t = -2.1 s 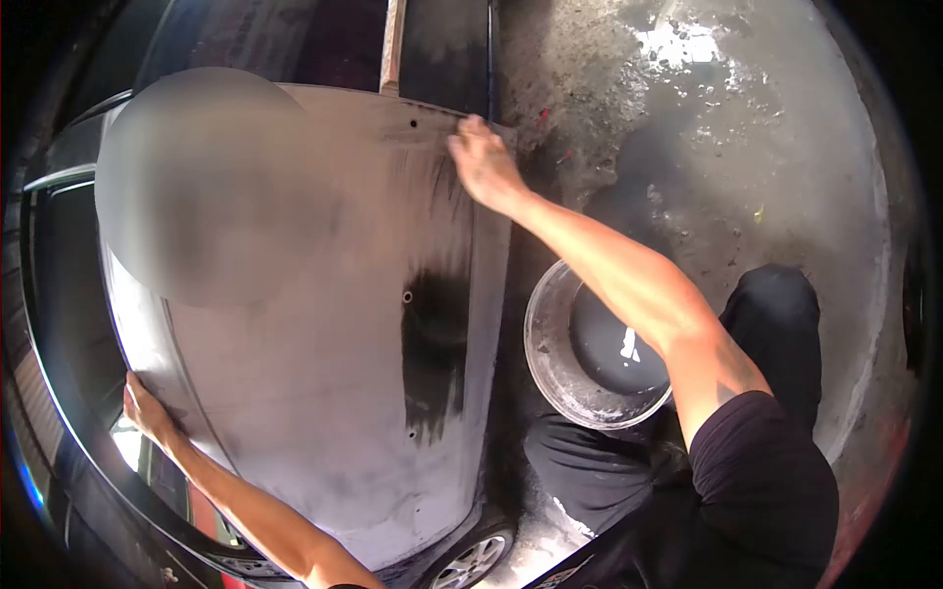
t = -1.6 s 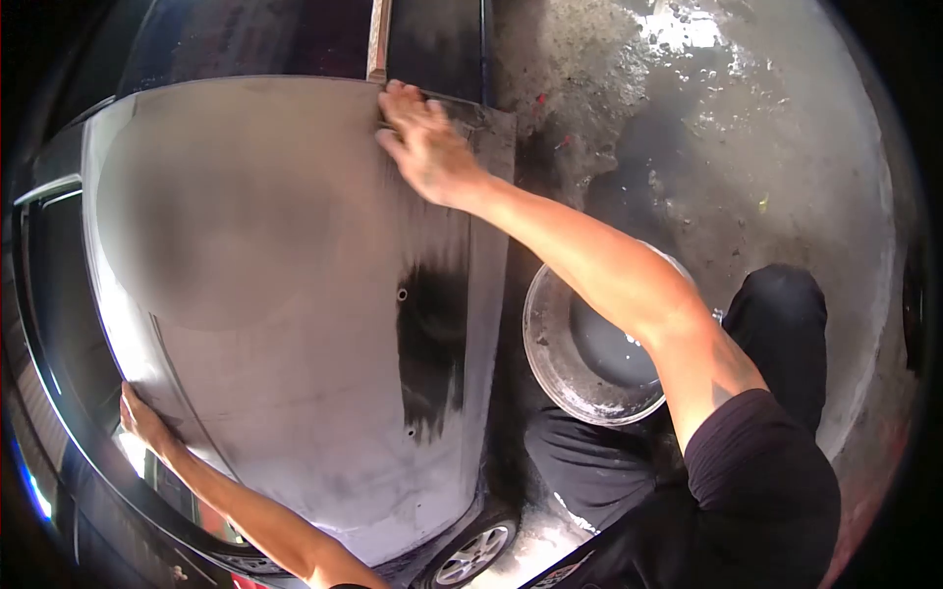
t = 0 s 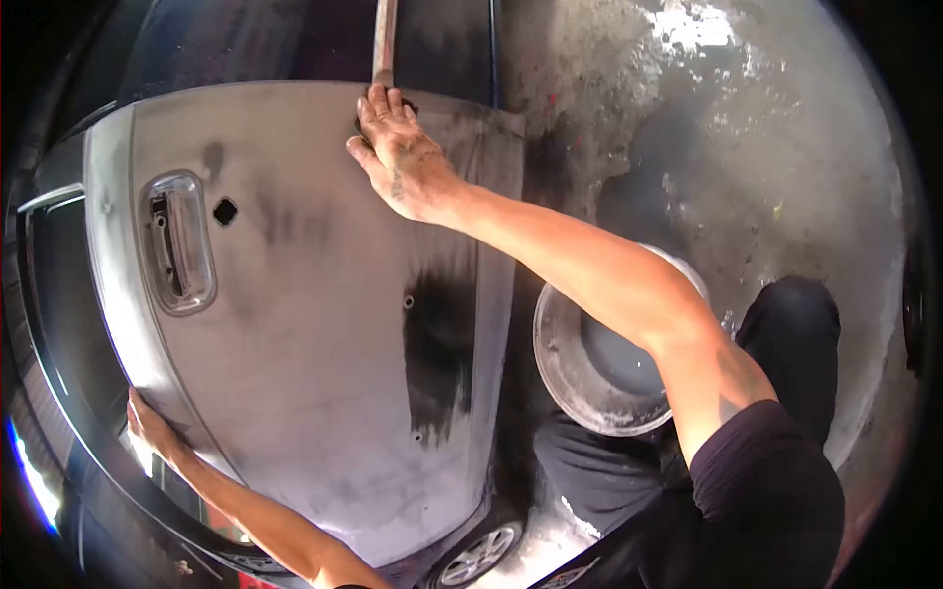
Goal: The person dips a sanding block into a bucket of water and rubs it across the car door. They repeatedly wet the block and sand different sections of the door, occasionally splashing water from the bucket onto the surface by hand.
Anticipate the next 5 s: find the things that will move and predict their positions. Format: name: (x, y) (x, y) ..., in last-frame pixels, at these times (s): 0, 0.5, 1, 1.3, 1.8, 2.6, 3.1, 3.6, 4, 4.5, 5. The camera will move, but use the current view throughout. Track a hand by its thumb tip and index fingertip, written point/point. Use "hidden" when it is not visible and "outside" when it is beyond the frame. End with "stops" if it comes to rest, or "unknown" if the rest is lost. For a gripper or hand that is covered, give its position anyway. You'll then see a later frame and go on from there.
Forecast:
dark sanding block: (386, 110) (463, 120) (397, 113) (454, 159) (446, 180) (458, 128) (463, 140) (468, 206) (468, 193) (449, 126) (589, 319)
gray primed car door: (295, 312) (297, 311) (294, 311) (295, 310) (291, 310) (291, 308) (290, 306) (292, 309) (293, 308) (300, 298) (310, 300)
right hand: (368, 143)/(381, 100) (430, 132)/(443, 97) (375, 146)/(391, 97) (438, 179)/(457, 138) (435, 206)/(446, 159) (435, 162)/(452, 121) (434, 171)/(456, 131) (449, 207)/(466, 164) (449, 207)/(466, 162) (422, 166)/(443, 120) (588, 325)/(594, 317)

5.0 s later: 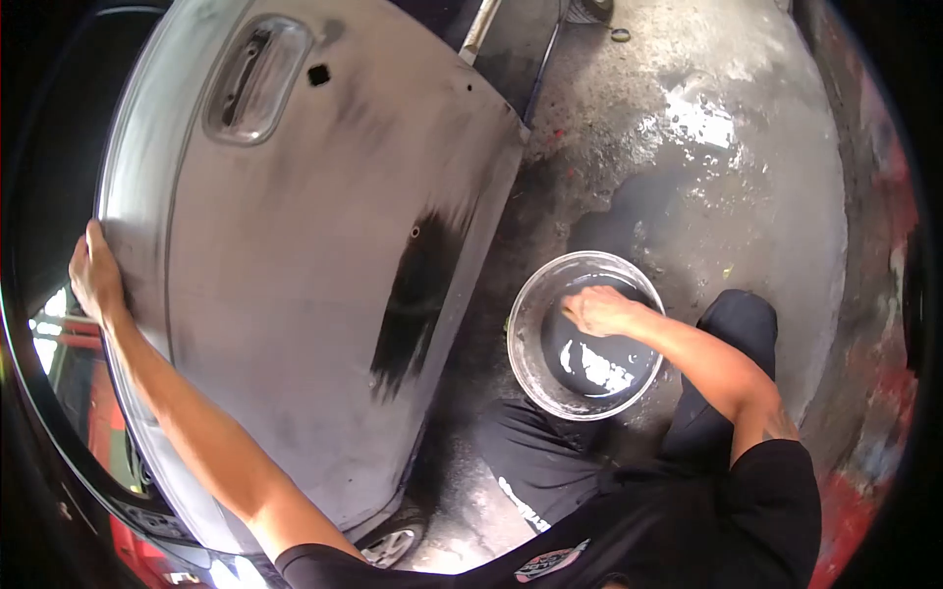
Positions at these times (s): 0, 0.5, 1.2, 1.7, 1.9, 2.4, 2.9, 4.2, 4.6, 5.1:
dark sanding block: (569, 306) (581, 274) (575, 275) (576, 277) (576, 275) (578, 277) (576, 287) hidden hidden (594, 296)
gray primed car door: (292, 228) (292, 229) (292, 231) (288, 224) (283, 225) (280, 224) (277, 227) (297, 261) (291, 256) (292, 264)
left hand: (92, 220)/(96, 230) (580, 332)/(575, 327) (411, 90)/(404, 75) (489, 137)/(487, 100) (491, 158)/(496, 124) (504, 149)/(508, 123) (597, 337)/(592, 336) (119, 176)/(104, 170) (118, 170)/(99, 173) (119, 181)/(96, 178)
right hand: (568, 310)/(572, 307) (582, 281)/(586, 281) (581, 279)/(580, 277) (589, 287)/(580, 280) (589, 285)/(583, 282) (590, 284)/(581, 283) (587, 289)/(583, 287) (602, 308)/(598, 307) (600, 310)/(595, 307) (604, 301)/(594, 299)

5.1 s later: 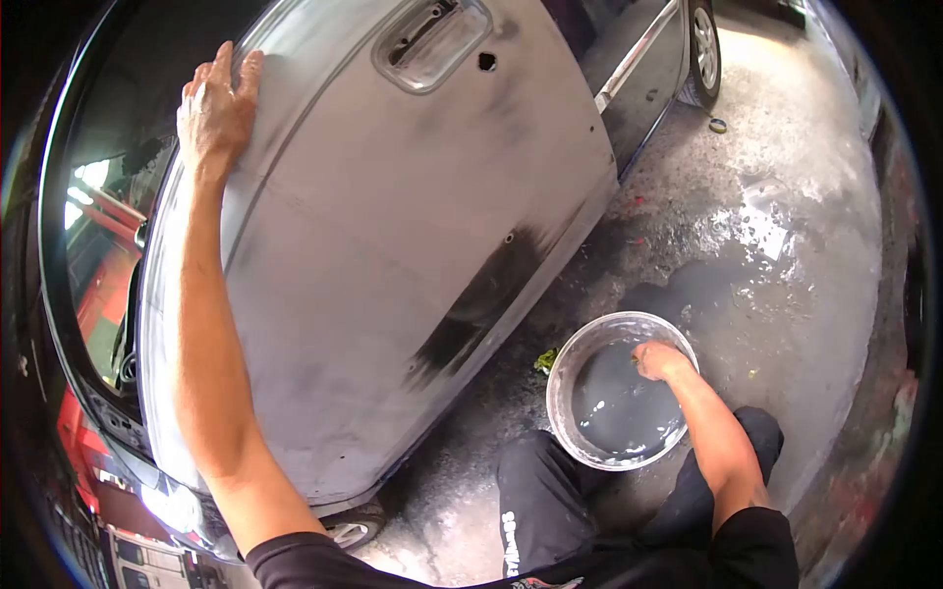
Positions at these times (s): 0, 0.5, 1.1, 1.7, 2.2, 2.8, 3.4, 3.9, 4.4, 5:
dark sanding block: (638, 358) (643, 374) (633, 377) (622, 379) (637, 354) (649, 184) (590, 201) (559, 245) (620, 165) (561, 227)
gray primed car door: (371, 228) (367, 245) (362, 258) (368, 203) (356, 199) (366, 197) stops
left hand: (253, 58)/(223, 46) (177, 157)/(169, 157) (177, 158)/(174, 167) (181, 150)/(169, 141) (182, 115)/(183, 134) (176, 119)/(183, 131) (178, 119)/(186, 137) (174, 123)/(177, 132) stops
right hand: (647, 365)/(636, 361) (647, 382)/(644, 379) (618, 412)/(628, 410) (619, 380)/(619, 378) (653, 346)/(648, 339) (643, 187)/(650, 173) (557, 215)/(594, 186) (531, 257)/(563, 219) (572, 187)/(613, 156) (532, 237)/(564, 199)

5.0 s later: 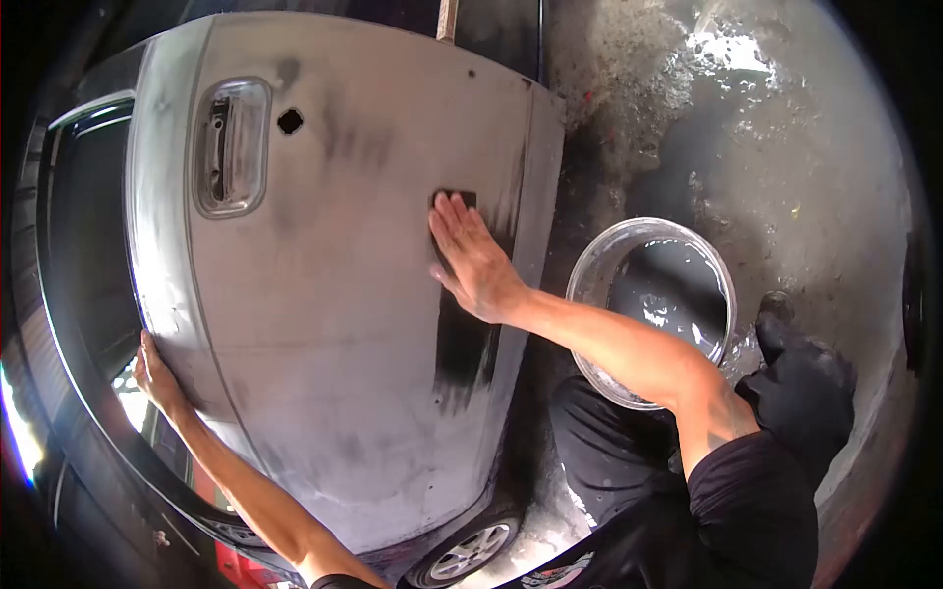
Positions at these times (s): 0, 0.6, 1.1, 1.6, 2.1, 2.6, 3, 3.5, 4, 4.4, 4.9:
dark sanding block: (454, 209) (493, 80) (500, 131) (516, 116) (472, 64) (520, 82) (533, 82) (523, 130) (540, 95) (528, 116) (538, 93)
right hand: (432, 238)/(437, 183) (458, 125)/(481, 79) (472, 156)/(498, 111) (485, 139)/(506, 101) (464, 85)/(479, 60) (483, 75)/(498, 55) (503, 89)/(524, 65) (504, 142)/(518, 109) (522, 103)/(533, 83) (513, 121)/(523, 96) (518, 101)/(530, 80)

